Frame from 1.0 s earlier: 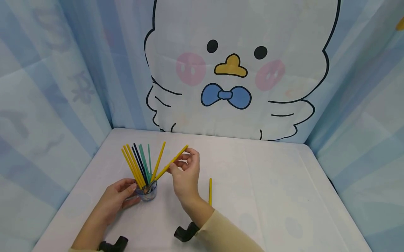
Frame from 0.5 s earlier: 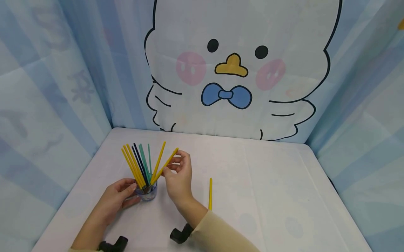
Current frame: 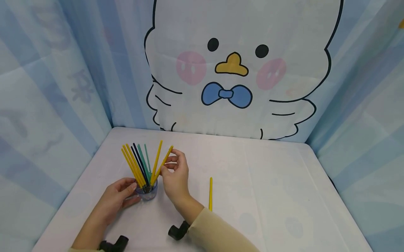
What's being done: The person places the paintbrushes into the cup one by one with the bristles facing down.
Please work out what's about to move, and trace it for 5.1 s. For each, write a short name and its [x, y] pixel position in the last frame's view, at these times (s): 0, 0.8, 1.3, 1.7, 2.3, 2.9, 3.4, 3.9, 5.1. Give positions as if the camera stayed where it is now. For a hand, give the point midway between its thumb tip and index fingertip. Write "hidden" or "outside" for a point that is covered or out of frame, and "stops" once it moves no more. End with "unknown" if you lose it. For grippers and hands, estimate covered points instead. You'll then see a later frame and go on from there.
right hand: [167, 157] [174, 163] [182, 165] [191, 167] [202, 172] [213, 174] [214, 180] stops

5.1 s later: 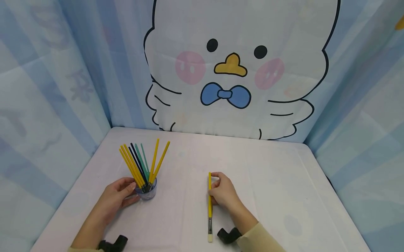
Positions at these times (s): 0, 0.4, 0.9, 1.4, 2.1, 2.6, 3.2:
yellow paintbrush with pale bristles: [210, 207] [201, 200] [189, 189] [180, 174] [173, 165] [165, 171] [160, 173]
right hand: [211, 183] [206, 175] [201, 167] [195, 156] [187, 149] [174, 157] [168, 162]

